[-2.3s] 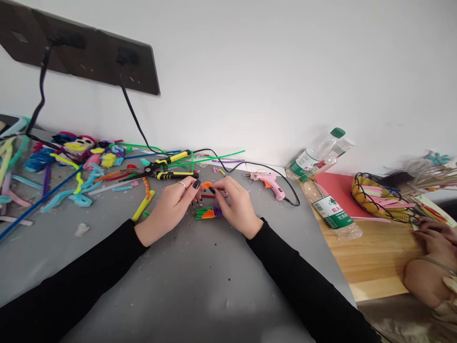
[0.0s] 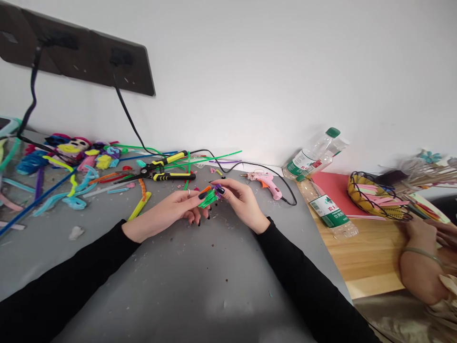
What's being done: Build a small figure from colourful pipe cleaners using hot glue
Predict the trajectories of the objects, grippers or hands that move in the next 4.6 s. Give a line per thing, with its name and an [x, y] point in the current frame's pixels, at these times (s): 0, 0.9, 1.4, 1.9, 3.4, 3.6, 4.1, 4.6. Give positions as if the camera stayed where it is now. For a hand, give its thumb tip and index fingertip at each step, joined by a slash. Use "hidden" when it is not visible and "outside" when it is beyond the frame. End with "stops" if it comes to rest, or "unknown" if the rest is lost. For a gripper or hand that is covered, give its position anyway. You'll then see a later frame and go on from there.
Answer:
green, orange and purple pipe cleaner figure: [209, 196] [207, 188] [203, 181] [195, 176] [185, 169] [185, 168] [190, 171] [182, 166]
left hand: [209, 194]/[206, 209] [212, 199]/[211, 198] [205, 192]/[202, 197] [197, 186]/[200, 190] [189, 178]/[183, 189] [189, 179]/[187, 188] [194, 182]/[196, 185] [187, 175]/[185, 183]
right hand: [219, 187]/[210, 186] [216, 188]/[215, 190] [225, 186]/[223, 186] [217, 194]/[217, 201] [218, 188]/[218, 187] [226, 184]/[222, 185] [205, 203]/[204, 202] [238, 179]/[229, 183]

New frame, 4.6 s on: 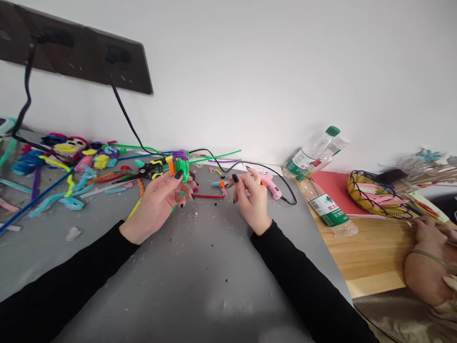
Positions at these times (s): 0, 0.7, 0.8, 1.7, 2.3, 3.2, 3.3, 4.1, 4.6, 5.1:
green, orange and purple pipe cleaner figure: [180, 166] [187, 171] [188, 170] [188, 171] [198, 178] [202, 183] stops
pink hot glue gun: [267, 181] [265, 180] [264, 180] [263, 178] [263, 171] [247, 185] stops
left hand: [186, 175]/[184, 183] [195, 179]/[193, 186] [195, 178]/[192, 186] [196, 179]/[194, 188] [204, 188]/[202, 198] [207, 193]/[203, 206] stops
right hand: [237, 179]/[228, 182] [265, 188]/[270, 186] [268, 190]/[270, 188] [260, 184]/[271, 181] [246, 181]/[264, 192] [245, 194]/[245, 182] [245, 194]/[245, 180] [246, 192]/[249, 184] [247, 193]/[248, 186] [246, 191]/[247, 188]

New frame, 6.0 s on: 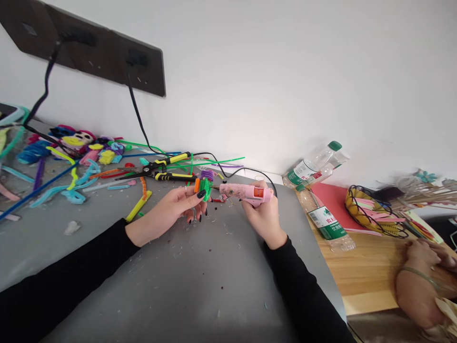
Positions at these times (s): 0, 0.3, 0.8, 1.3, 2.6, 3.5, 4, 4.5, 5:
green, orange and purple pipe cleaner figure: [204, 186] [204, 186] [204, 185] [203, 183] [206, 186] [206, 188] [209, 189] [210, 191] [211, 192]
short orange pipe cleaner piece: [224, 190] [224, 190] [224, 190] [224, 190] [227, 188] [235, 188] [223, 193] [221, 194] [220, 195]
pink hot glue gun: [246, 192] [246, 193] [246, 194] [273, 181] [276, 185] stops
left hand: [209, 195]/[203, 207] [209, 195]/[203, 205] [209, 196]/[203, 205] [208, 194]/[200, 204] [211, 196]/[203, 207] [212, 197]/[205, 207] [213, 201]/[209, 207] [212, 203]/[211, 204] [212, 205]/[213, 204]
right hand: [246, 198]/[248, 195] [245, 199]/[248, 195] [245, 200]/[248, 196] [267, 189]/[273, 187] [232, 190]/[228, 191] [238, 189]/[235, 185] [225, 196]/[226, 193] [225, 196]/[226, 195] [222, 196]/[226, 197]

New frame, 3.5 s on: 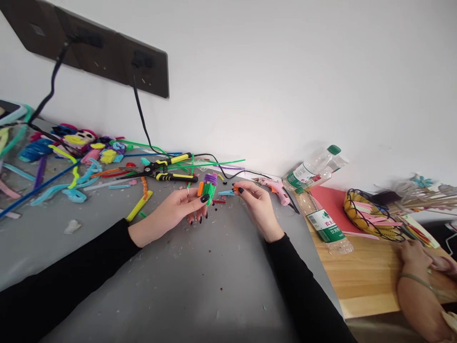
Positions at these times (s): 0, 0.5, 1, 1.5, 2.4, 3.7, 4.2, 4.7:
short orange pipe cleaner piece: [236, 190] [225, 194] [224, 195] [222, 196] [220, 193] [218, 193] stops
right hand: [239, 190]/[236, 186] [225, 197]/[227, 194] [226, 198]/[227, 196] [223, 197]/[227, 198] [223, 198]/[222, 196] [230, 195]/[226, 197] [227, 199]/[221, 201] [227, 199]/[221, 200]

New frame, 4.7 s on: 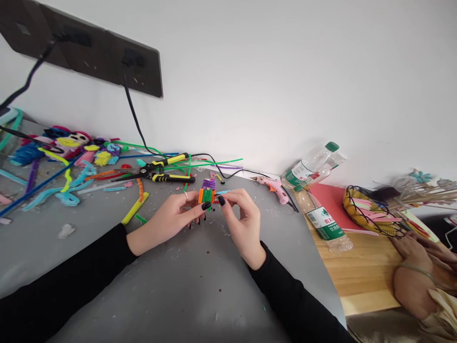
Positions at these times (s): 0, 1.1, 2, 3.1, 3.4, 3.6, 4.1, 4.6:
green, orange and purple pipe cleaner figure: [207, 192] [212, 195] [218, 220] [206, 188] [203, 185] [205, 186] [208, 189] [208, 192]
short orange pipe cleaner piece: [213, 196] [217, 201] [218, 227] [209, 193] [205, 190] [207, 191] [210, 195] [208, 196]
purple pipe cleaner piece: [230, 168] [230, 168] [230, 168] [229, 179] [268, 174] [273, 179] [233, 190] [235, 195]
left hand: [210, 204]/[210, 204] [204, 202]/[204, 202] [207, 220]/[197, 228] [198, 194]/[196, 202] [194, 190]/[193, 200] [194, 191]/[195, 199] [202, 193]/[200, 200] [201, 199]/[202, 204]
right hand: [224, 200]/[218, 201] [229, 199]/[226, 192] [239, 179]/[229, 173] [232, 186]/[224, 185] [266, 177]/[261, 176] [270, 183]/[264, 181] [223, 190]/[227, 180] [222, 196]/[216, 179]

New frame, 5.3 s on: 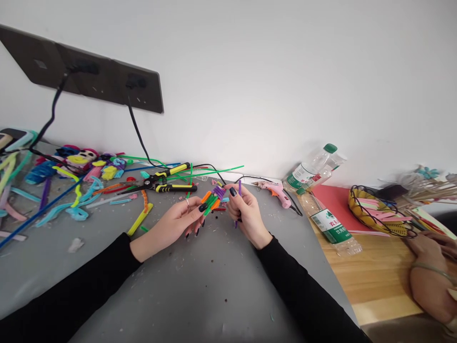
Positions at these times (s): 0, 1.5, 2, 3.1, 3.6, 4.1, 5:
green, orange and purple pipe cleaner figure: [214, 199] [215, 202] [213, 202] [212, 206] [213, 202] [216, 226] [211, 226]
short orange pipe cleaner piece: [215, 205] [217, 208] [216, 207] [215, 211] [214, 208] [217, 232] [216, 228]
purple pipe cleaner piece: [239, 200] [239, 199] [238, 199] [236, 199] [237, 195] [226, 201] [207, 211]
left hand: [210, 209]/[206, 214] [208, 210]/[208, 210] [207, 208]/[205, 209] [210, 214]/[210, 204] [208, 214]/[204, 220] [206, 229]/[212, 224] [204, 209]/[203, 210]
right hand: [232, 191]/[225, 189] [226, 192]/[221, 195] [225, 194]/[220, 193] [220, 197]/[220, 200] [228, 192]/[227, 192] unknown

